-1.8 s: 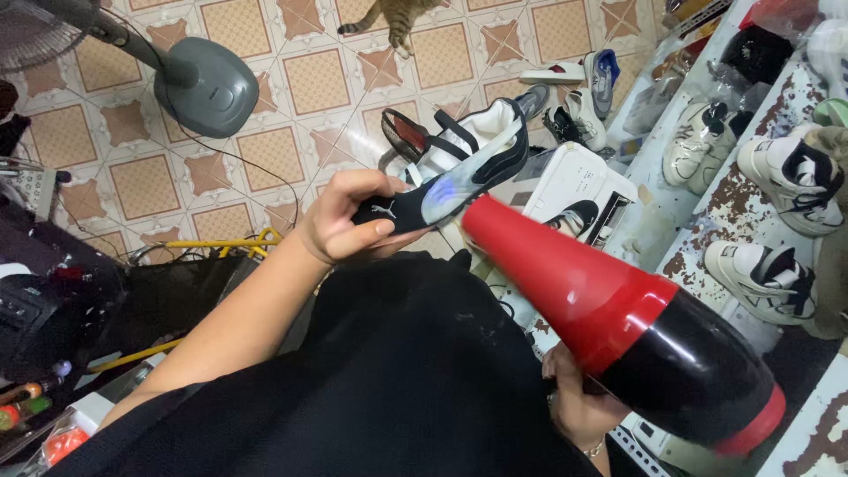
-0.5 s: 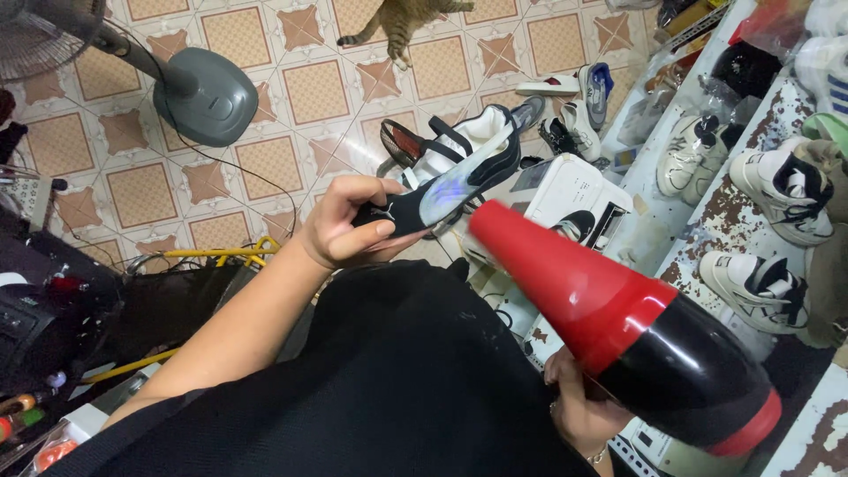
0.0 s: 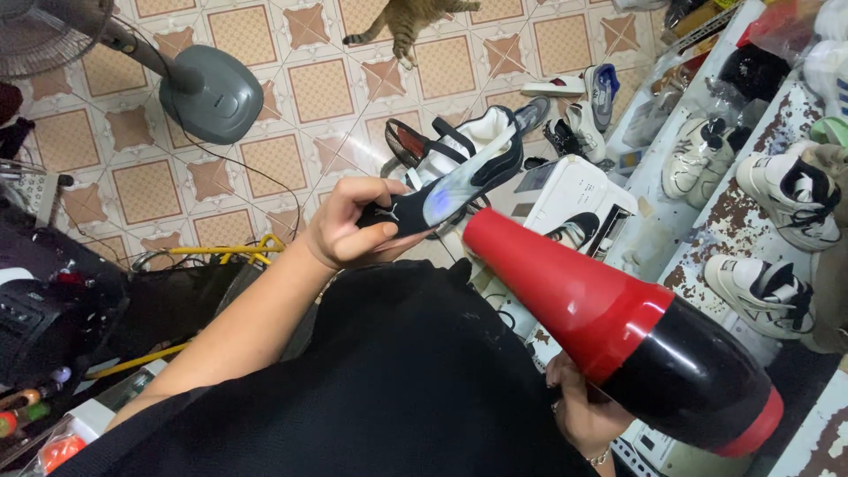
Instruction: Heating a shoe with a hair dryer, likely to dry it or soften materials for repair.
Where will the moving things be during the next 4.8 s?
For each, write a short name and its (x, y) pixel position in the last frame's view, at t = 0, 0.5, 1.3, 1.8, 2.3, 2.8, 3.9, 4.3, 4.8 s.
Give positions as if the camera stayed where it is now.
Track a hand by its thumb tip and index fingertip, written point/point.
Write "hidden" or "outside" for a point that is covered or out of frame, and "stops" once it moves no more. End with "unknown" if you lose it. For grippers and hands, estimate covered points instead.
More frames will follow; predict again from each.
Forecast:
black Puma strap shoe with pale stripe: (448, 180) (444, 171) (447, 167) (449, 166) (452, 166) (453, 169) (456, 173) (407, 215) (436, 268)
red and black hair dryer: (631, 335) (653, 338) (658, 331) (657, 334) (656, 328) (645, 341) (651, 339) (698, 311) (700, 372)
left hand: (421, 225)/(392, 228) (425, 217)/(386, 216) (429, 216)/(393, 215) (427, 221)/(397, 223) (426, 223)/(398, 228) (424, 227)/(398, 230) (425, 231)/(395, 226) (373, 231)/(394, 131) (411, 171)/(440, 173)
right hand: (565, 364)/(629, 339) (581, 372)/(601, 349) (586, 373)/(599, 345) (585, 377)/(621, 339) (573, 367)/(608, 341) (570, 373)/(599, 348) (578, 370)/(609, 340) (628, 361)/(619, 350) (635, 414)/(632, 379)

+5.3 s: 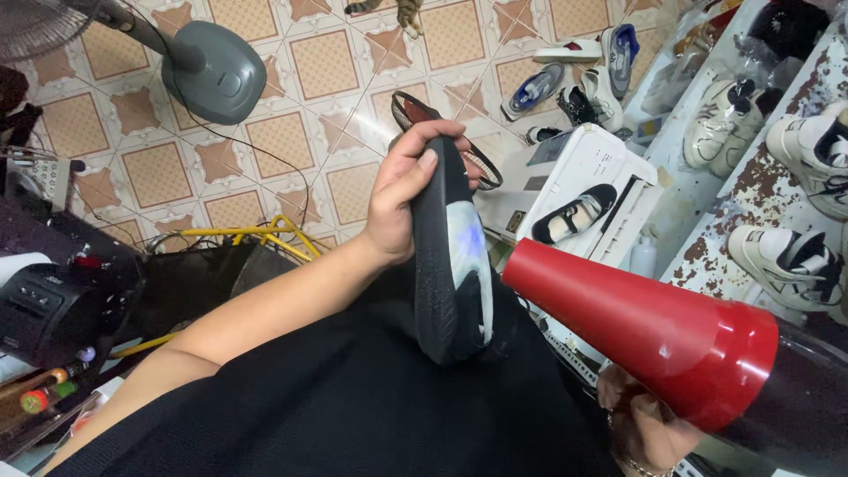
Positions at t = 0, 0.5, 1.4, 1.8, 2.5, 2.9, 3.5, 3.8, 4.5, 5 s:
black Puma strap shoe with pale stripe: (452, 253) (449, 243) (456, 235) (450, 201) (454, 201) (444, 171) (462, 183) (459, 188) (450, 183) (451, 184)
red and black hair dryer: (702, 360) (685, 348) (726, 360) (709, 341) (714, 327) (718, 330) (682, 317) (689, 316) (683, 315) (658, 311)
left hand: (430, 154)/(456, 128) (419, 142)/(445, 128) (466, 302)/(474, 190) (444, 220)/(461, 160) (388, 170)/(483, 184) (389, 131)/(475, 145) (480, 244)/(438, 135) (475, 240)/(445, 141) (469, 224)/(432, 137) (470, 223)/(435, 140)
right hand: (637, 396)/(660, 351) (622, 389)/(626, 364) (645, 395)/(638, 372) (638, 381)/(650, 348) (637, 376)/(669, 338) (638, 381)/(626, 363) (616, 355)/(626, 335) (620, 361)/(616, 345) (612, 354)/(609, 347) (583, 349)/(611, 335)

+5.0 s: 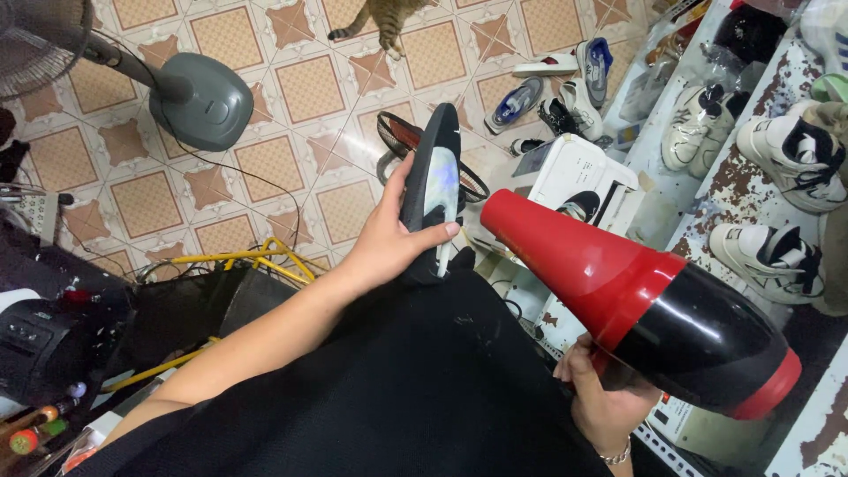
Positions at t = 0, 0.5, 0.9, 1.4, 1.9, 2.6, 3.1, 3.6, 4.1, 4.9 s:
black Puma strap shoe with pale stripe: (435, 193) (432, 191) (431, 189) (428, 185) (431, 188) (432, 188) (426, 197) (418, 196) stops
red and black hair dryer: (641, 305) (645, 304) (640, 304) (651, 312) (659, 305) (640, 310) (628, 295) (611, 280) (602, 273) (611, 274)
left hand: (454, 230)/(417, 152) (453, 231)/(412, 151) (452, 230)/(411, 148) (449, 230)/(408, 146) (451, 232)/(413, 148) (449, 241)/(416, 154) (409, 213)/(430, 178) (394, 189)/(414, 175) (400, 191)/(417, 180) (397, 196)/(410, 175)
right hand: (573, 346)/(598, 331) (579, 351)/(608, 324) (587, 356)/(595, 330) (597, 359)/(631, 319) (603, 358)/(619, 320) (595, 364)/(606, 335) (587, 349)/(584, 339) (577, 339)/(577, 329) (568, 329)/(572, 323) (577, 329)/(581, 321)

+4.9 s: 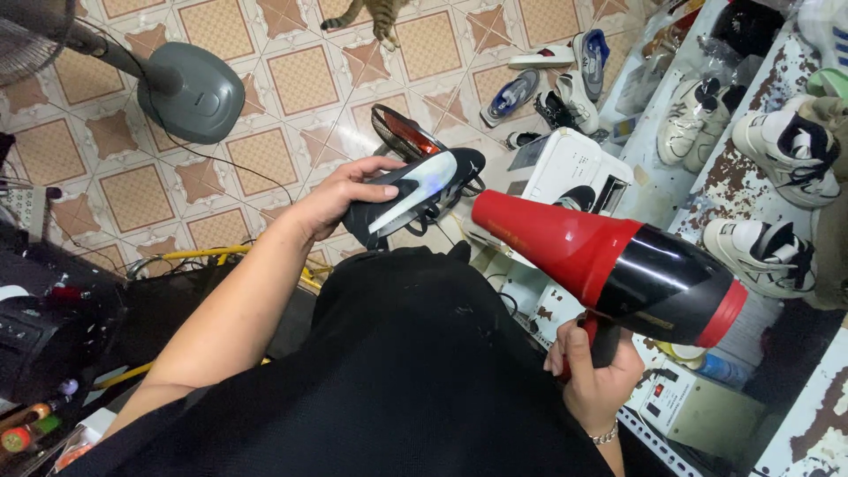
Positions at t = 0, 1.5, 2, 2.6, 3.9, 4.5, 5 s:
black Puma strap shoe with pale stripe: (415, 193) (418, 199) (421, 199) (425, 202) (430, 200) (431, 199) (432, 187)
red and black hair dryer: (610, 270) (598, 271) (595, 274) (595, 274) (610, 286) (623, 286) (619, 288)
left hand: (393, 192)/(407, 171) (395, 203)/(407, 152) (398, 204)/(412, 151) (402, 209)/(418, 155) (407, 214)/(422, 178) (412, 214)/(423, 177) (417, 210)/(412, 157)

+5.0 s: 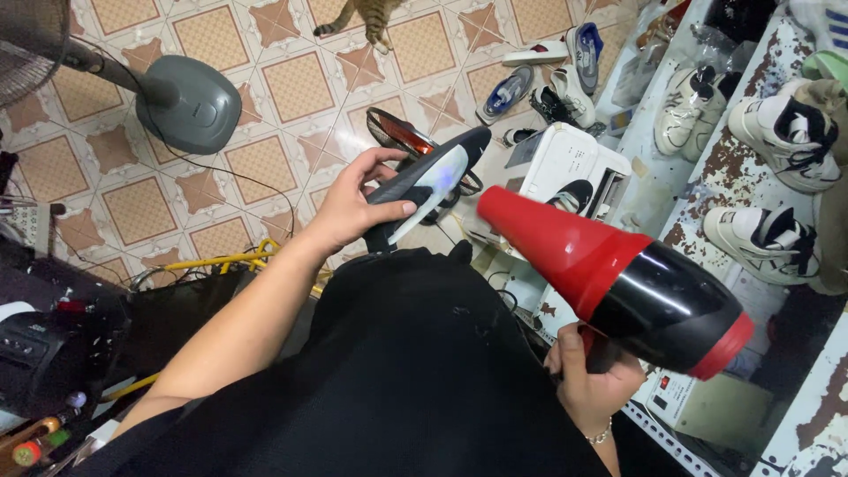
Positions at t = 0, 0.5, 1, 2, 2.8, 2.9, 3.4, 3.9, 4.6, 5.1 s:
red and black hair dryer: (616, 281) (616, 282) (631, 278) (625, 287) (622, 281) (622, 281) (619, 282) (619, 285) (621, 287) (640, 285)
right hand: (568, 327)/(576, 322) (571, 330)/(575, 324) (580, 330)/(585, 319) (580, 343)/(581, 322) (572, 335)/(583, 316) (573, 335)/(582, 316) (572, 335)/(579, 319) (573, 338)/(578, 321) (574, 341)/(583, 320) (584, 337)/(594, 317)

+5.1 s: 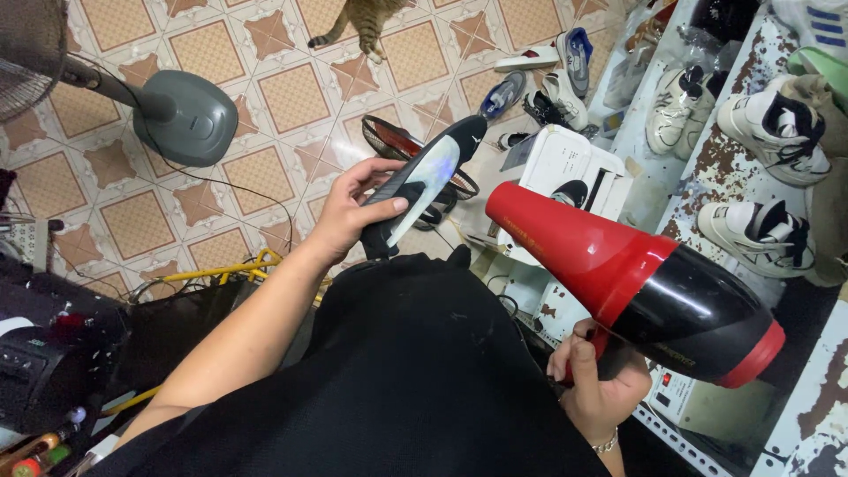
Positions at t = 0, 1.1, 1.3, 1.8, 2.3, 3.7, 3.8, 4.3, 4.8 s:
red and black hair dryer: (635, 284) (651, 278) (645, 278) (637, 288) (634, 291) (612, 299) (601, 299) (596, 308) (577, 307)
left hand: (404, 206)/(405, 169) (396, 209)/(410, 176) (398, 209)/(410, 176) (399, 209)/(410, 174) (399, 213)/(412, 176) (369, 197)/(406, 155) (365, 162)/(411, 158) (392, 167)/(413, 178) (395, 170)/(416, 172)
right hand: (581, 336)/(590, 316) (589, 331)/(587, 326) (583, 330)/(595, 319) (573, 334)/(595, 316) (577, 337)/(594, 320) (565, 347)/(579, 326) (556, 347)/(579, 322) (545, 349)/(577, 323) (524, 346)/(545, 329)

